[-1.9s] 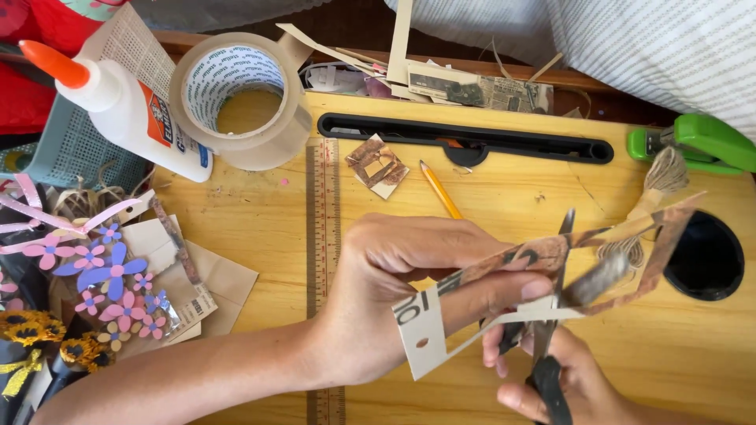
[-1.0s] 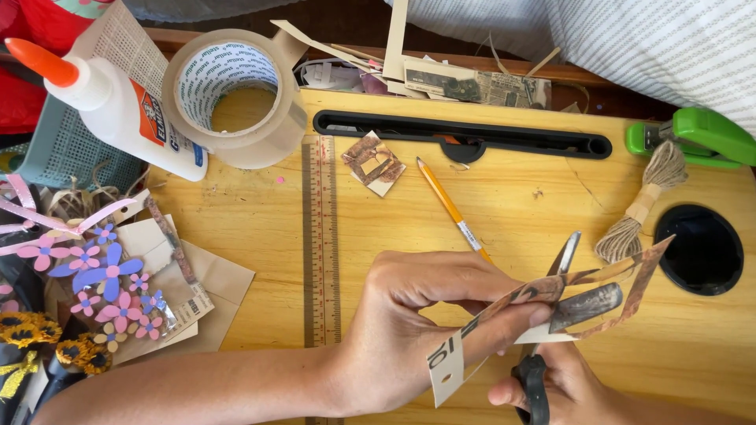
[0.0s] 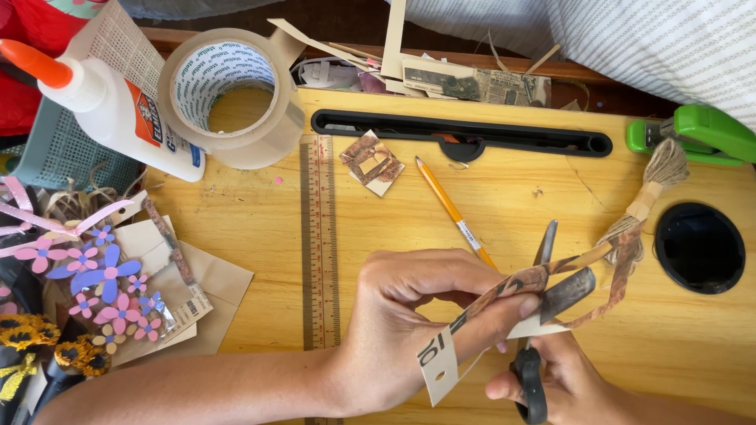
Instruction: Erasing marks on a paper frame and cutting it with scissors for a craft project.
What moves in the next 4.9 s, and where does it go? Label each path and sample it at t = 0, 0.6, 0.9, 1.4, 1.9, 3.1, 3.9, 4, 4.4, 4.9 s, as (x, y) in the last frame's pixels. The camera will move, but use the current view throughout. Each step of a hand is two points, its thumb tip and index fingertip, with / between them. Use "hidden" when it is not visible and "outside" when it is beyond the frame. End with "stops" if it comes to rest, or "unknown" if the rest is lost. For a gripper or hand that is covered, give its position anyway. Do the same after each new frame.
paper frame with two windows: (532, 300) (530, 296) (529, 297) (527, 296) (522, 278) (530, 215) (541, 201) stops
black-handled scissors: (528, 338) (527, 337) (531, 342) (530, 337) (530, 331) (692, 249) (645, 232) (646, 233) (655, 226) (665, 220)
left hand: (528, 307)/(521, 314) (524, 304)/(520, 316) (528, 303)/(506, 331) (527, 305)/(517, 323) (521, 297)/(512, 304) (475, 193)/(507, 204) (493, 233)/(513, 229) (489, 232)/(510, 225) (487, 226)/(506, 223) (484, 223)/(499, 224)
right hand: (487, 382)/(491, 322) (492, 378)/(489, 309) (495, 391)/(494, 324) (498, 385)/(492, 316) (492, 381)/(494, 340) (592, 268)/(605, 262) (558, 266)/(566, 255) (556, 270)/(563, 261) (574, 261)/(569, 251) (584, 251)/(581, 246)

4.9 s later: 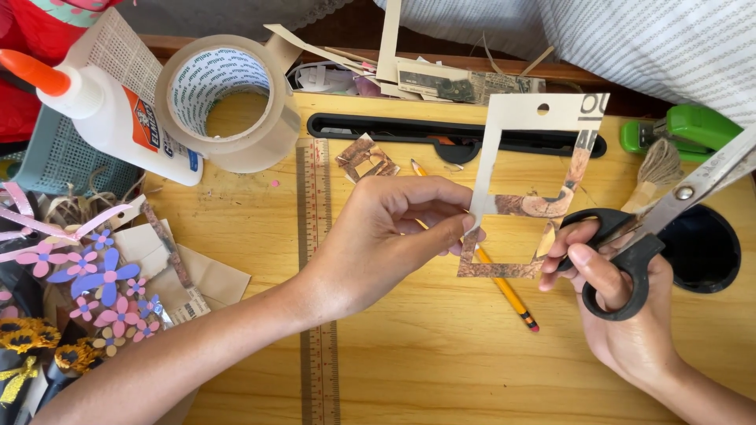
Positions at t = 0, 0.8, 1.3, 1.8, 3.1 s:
paper frame with two windows: (527, 202) (539, 215) (444, 387) (551, 321) (573, 328)
black-handled scissors: (656, 218) (639, 231) (575, 331) (674, 183) (545, 345)
left hand: (474, 223)/(490, 223) (479, 241)/(506, 222) (477, 364)/(486, 374) (516, 315)/(526, 294) (517, 317)/(502, 315)
right hand: (577, 250)/(574, 245) (554, 275)/(559, 271) (518, 376)/(519, 366) (647, 234)/(583, 237) (493, 391)/(527, 375)

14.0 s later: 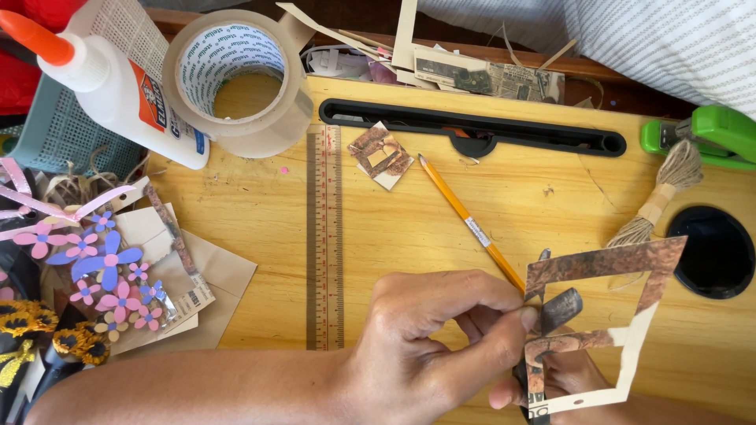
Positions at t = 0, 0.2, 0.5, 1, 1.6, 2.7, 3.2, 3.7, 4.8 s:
paper frame with two windows: (585, 336) (586, 336) (587, 336) (606, 350) (568, 268) (538, 285) (519, 310) (506, 303) (516, 291)
black-handled scissors: hidden hidden hidden hidden (560, 234) (575, 210) stops
yellow pencil with eraser: (483, 238) (483, 238) (483, 238) (483, 238) (483, 238) (518, 237) (730, 310) (724, 318) (724, 315)
left hand: (531, 314)/(523, 336) (530, 313)/(524, 338) (532, 315)/(529, 337) (540, 327)/(531, 344) (494, 224)/(492, 235) (522, 243)/(515, 259) (522, 261)/(519, 270) (505, 261)/(524, 259) (516, 270)/(512, 295)

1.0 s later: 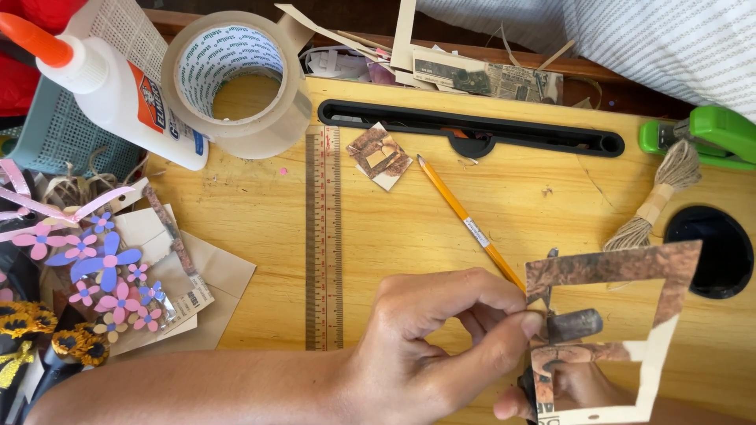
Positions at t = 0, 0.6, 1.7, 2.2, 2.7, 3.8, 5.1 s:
paper frame with two windows: (600, 348) (562, 266) (534, 284) (516, 309) (503, 302) (513, 290) (582, 241)
black-handled scissors: hidden (556, 233) (570, 209) stops
yellow pencil with eraser: (482, 238) (482, 238) (514, 236) (721, 307) (716, 315) (717, 313) (498, 301)
left hand: (535, 325)/(527, 343) (488, 223)/(486, 234) (518, 242)/(511, 258) (518, 260)/(516, 269) (502, 260)/(520, 258) (512, 268)/(509, 293) (517, 269)/(539, 263)

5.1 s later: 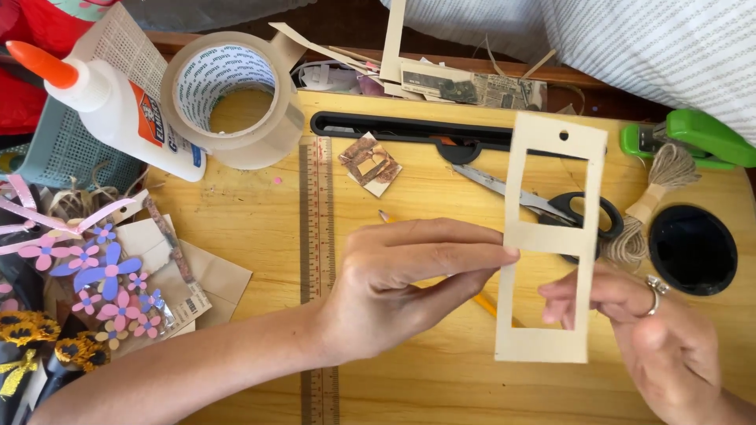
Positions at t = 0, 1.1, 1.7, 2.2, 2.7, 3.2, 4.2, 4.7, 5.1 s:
paper frame with two windows: (550, 238) (572, 223) (576, 224) (558, 181) (562, 184) (585, 222) (589, 259) (585, 255) (586, 252)
black-handled scissors: (541, 207) (541, 207) (507, 246) (512, 258) (566, 230) (521, 307) (512, 330) (511, 327) (517, 327)
left hand: (494, 267)/(512, 260) (502, 266)/(500, 263) (501, 264)/(500, 260) (482, 233)/(483, 231) (486, 239)/(487, 234) (498, 279)/(498, 283) (509, 300)/(506, 308) (505, 294)/(504, 307) (506, 294)/(503, 307)
right hand: (637, 321)/(565, 296) (604, 250)/(620, 256) (596, 249)/(588, 226) (536, 299)/(560, 275) (577, 280)/(580, 242) (517, 371)/(497, 338) (497, 376)/(479, 299) (496, 372)/(490, 289) (499, 368)/(509, 350)

